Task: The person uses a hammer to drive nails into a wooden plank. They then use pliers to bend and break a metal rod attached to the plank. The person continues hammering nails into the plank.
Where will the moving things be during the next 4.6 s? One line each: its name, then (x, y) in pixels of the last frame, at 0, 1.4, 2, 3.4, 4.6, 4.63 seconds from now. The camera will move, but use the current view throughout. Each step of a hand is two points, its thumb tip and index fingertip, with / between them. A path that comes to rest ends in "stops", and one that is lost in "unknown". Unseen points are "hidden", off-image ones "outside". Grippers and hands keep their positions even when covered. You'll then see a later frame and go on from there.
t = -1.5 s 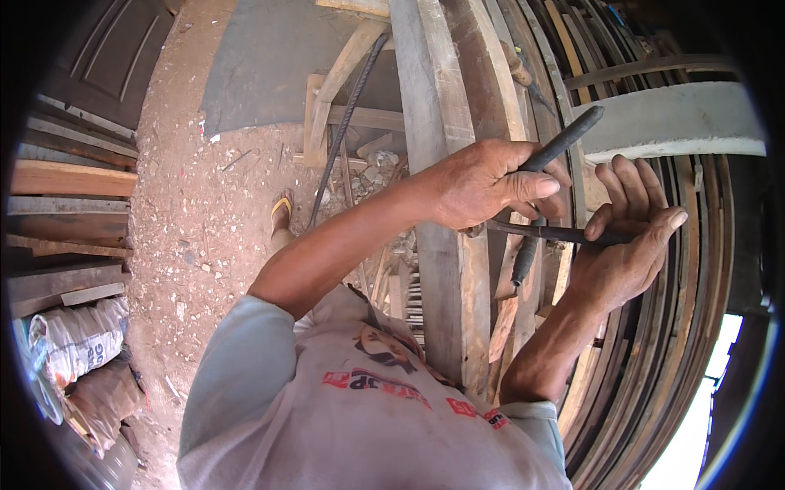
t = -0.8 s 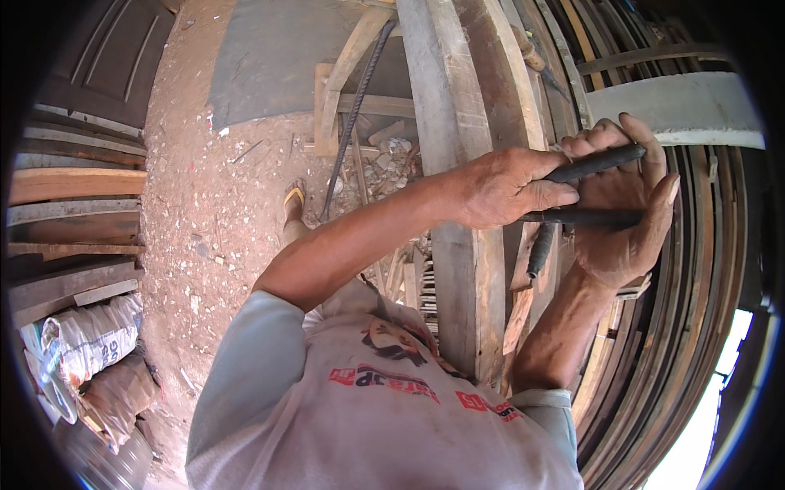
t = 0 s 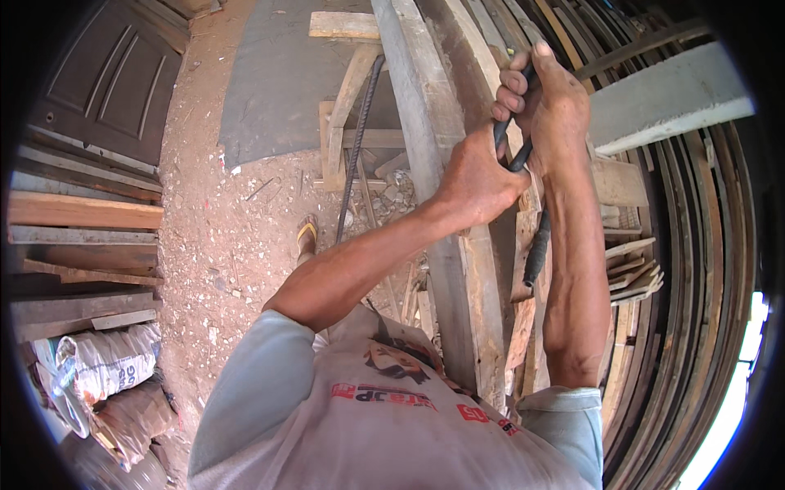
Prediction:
long metal pincers with black handles: (505, 145) (523, 188) (492, 153) (515, 188) (509, 170) (503, 169)
left hand: (529, 174)/(505, 156) (532, 173)/(529, 174) (518, 176)/(495, 136) (535, 143)/(510, 163) (536, 188)/(507, 147) (533, 194)/(507, 153)
right hand: (540, 49)/(514, 66) (632, 151)/(576, 102) (504, 47)/(485, 74) (636, 166)/(617, 131) (552, 74)/(522, 91) (553, 82)/(522, 99)

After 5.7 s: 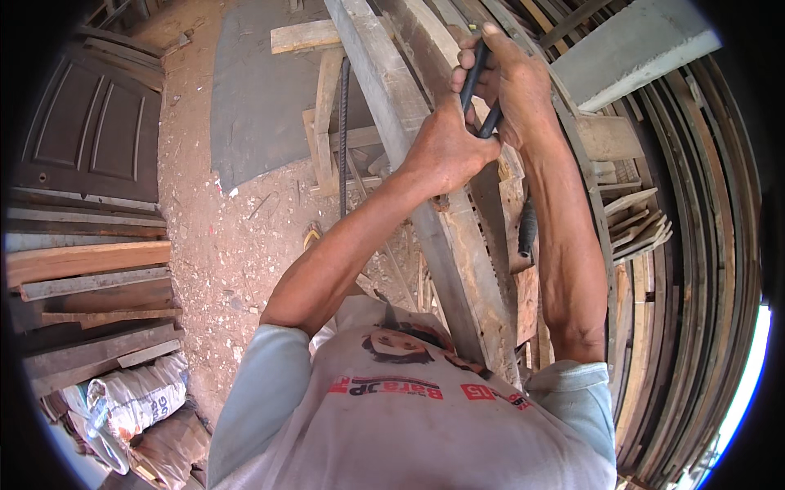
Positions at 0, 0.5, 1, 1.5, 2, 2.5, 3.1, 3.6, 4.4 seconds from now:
long metal pincers with black handles: (476, 116) (502, 142) (485, 158) (485, 153) (470, 127) (460, 136) (508, 149) (497, 161) (477, 144)
left hand: (509, 143)/(478, 122) (509, 84)/(503, 106) (487, 119)/(489, 140) (495, 146)/(492, 137) (498, 141)/(468, 103) (495, 138)/(458, 106) (533, 109)/(508, 130) (498, 120)/(492, 141) (505, 171)/(471, 109)
right hand: (493, 32)/(468, 51) (639, 99)/(585, 72) (587, 96)/(544, 71) (549, 67)/(491, 67) (483, 30)/(461, 63) (453, 32)/(435, 60) (616, 106)/(572, 91) (593, 110)/(551, 88) (497, 53)/(466, 67)

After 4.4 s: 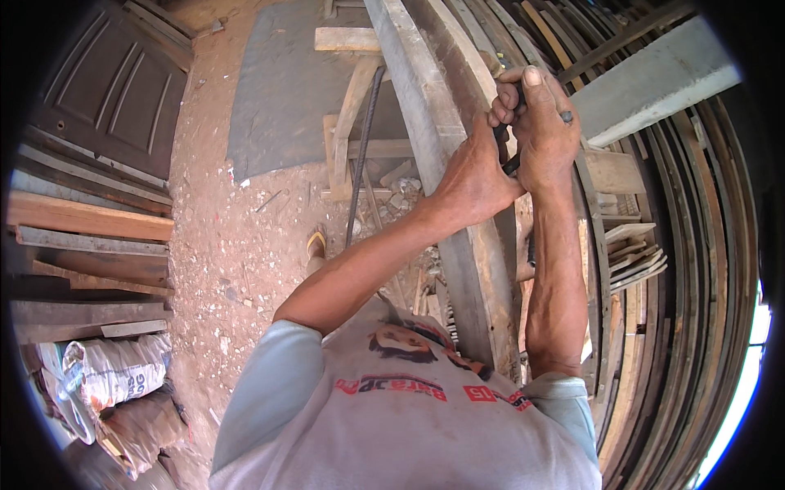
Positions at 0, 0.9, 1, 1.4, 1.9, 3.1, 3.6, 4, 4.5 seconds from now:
long metal pincers with black handles: (504, 149) (501, 133) (515, 142) (525, 158) (528, 170) (527, 232) (520, 167) (504, 175) (513, 161)
left hand: (523, 179)/(499, 122) (524, 158)/(502, 129) (537, 175)/(511, 139) (542, 194)/(514, 157) (534, 200)/(519, 156) (523, 254)/(521, 220) (525, 103)/(516, 133) (498, 104)/(496, 141) (519, 135)/(531, 123)
right hand: (532, 73)/(505, 82) (516, 64)/(497, 66) (557, 84)/(534, 70) (589, 125)/(568, 93) (589, 121)/(550, 110) (596, 252)/(573, 213) (637, 154)/(611, 121) (606, 150)/(582, 126) (577, 100)/(535, 88)

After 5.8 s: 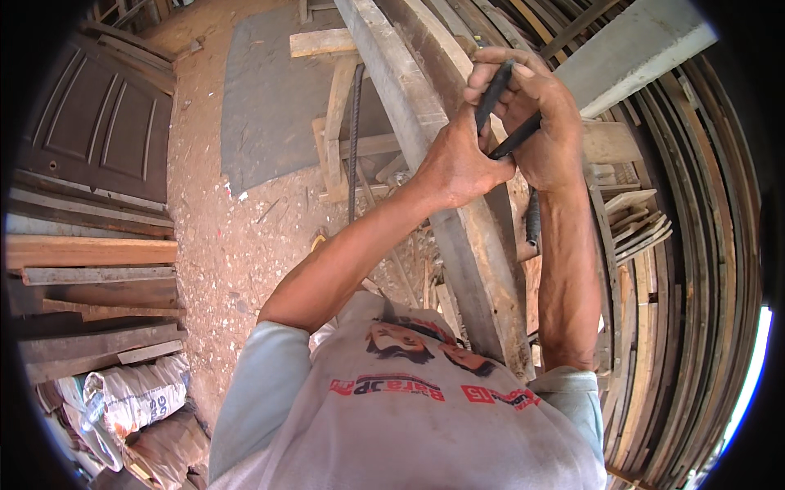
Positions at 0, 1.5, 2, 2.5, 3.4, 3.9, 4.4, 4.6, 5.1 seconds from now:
long metal pincers with black handles: (493, 135) (502, 136) (516, 156) (494, 129) (488, 112) (448, 112) (477, 106) (471, 116) (495, 123)
left hand: (516, 164)/(491, 135) (523, 176)/(497, 136) (525, 191)/(515, 145) (509, 151)/(483, 108) (509, 144)/(479, 112) (477, 126)/(462, 110) (478, 103)/(476, 99) (475, 113)/(470, 116) (515, 148)/(487, 125)
right hand: (529, 76)/(485, 58) (540, 79)/(515, 48) (570, 113)/(542, 70) (515, 49)/(485, 59) (504, 45)/(477, 38) (444, 32)/(431, 48) (466, 34)/(451, 49) (467, 41)/(450, 50) (523, 60)/(492, 45)

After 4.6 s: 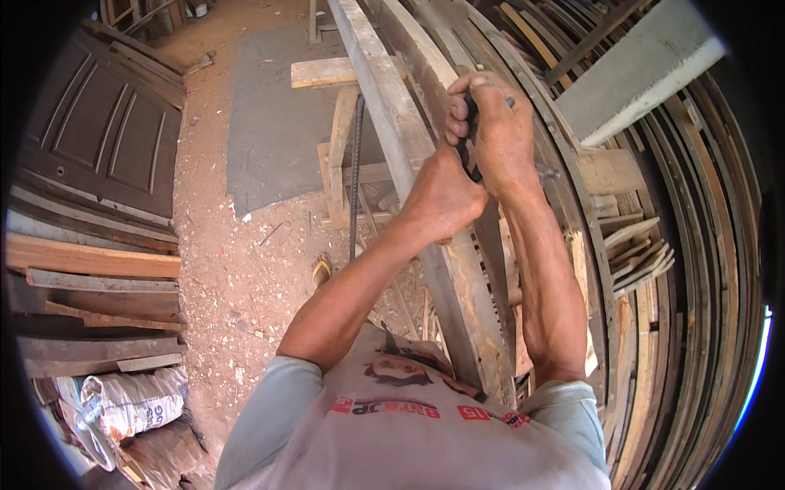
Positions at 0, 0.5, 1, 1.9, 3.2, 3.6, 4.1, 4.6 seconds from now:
long metal pincers with black handles: (467, 159) (490, 170) (495, 249) (486, 248) (493, 198) (496, 196) (485, 178) (461, 139)
left hand: (473, 153)/(467, 156) (511, 194)/(483, 169) (511, 253)/(504, 205) (499, 262)/(482, 222) (519, 130)/(499, 165) (496, 145)/(512, 180) (505, 202)/(480, 133) (491, 156)/(461, 112)
right hand: (463, 79)/(445, 89) (520, 105)/(489, 85) (542, 217)/(508, 207) (569, 254)/(541, 203) (593, 172)/(571, 134) (553, 132)/(524, 100) (510, 92)/(478, 102) (458, 56)/(442, 79)

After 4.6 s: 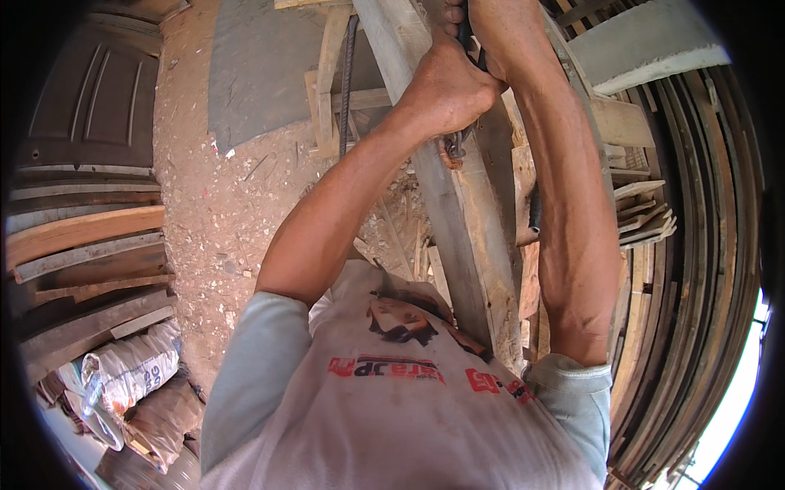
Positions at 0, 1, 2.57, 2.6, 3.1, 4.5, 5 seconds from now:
long metal pincers with black handles: (469, 59) (493, 68) (530, 221) (535, 223) (385, 51) (408, 145) (392, 170)
left hand: (503, 80)/(467, 32) (422, 146)/(417, 144) (245, 111)/(252, 100) (238, 124)/(247, 113) (236, 121)/(244, 115) (390, 129)/(398, 169) (403, 153)/(394, 183)
right hand: outside outside (594, 365)/(614, 307) (604, 394)/(633, 324) (415, 45)/(438, 46) (332, 207)/(366, 184) (475, 466)/(499, 425)

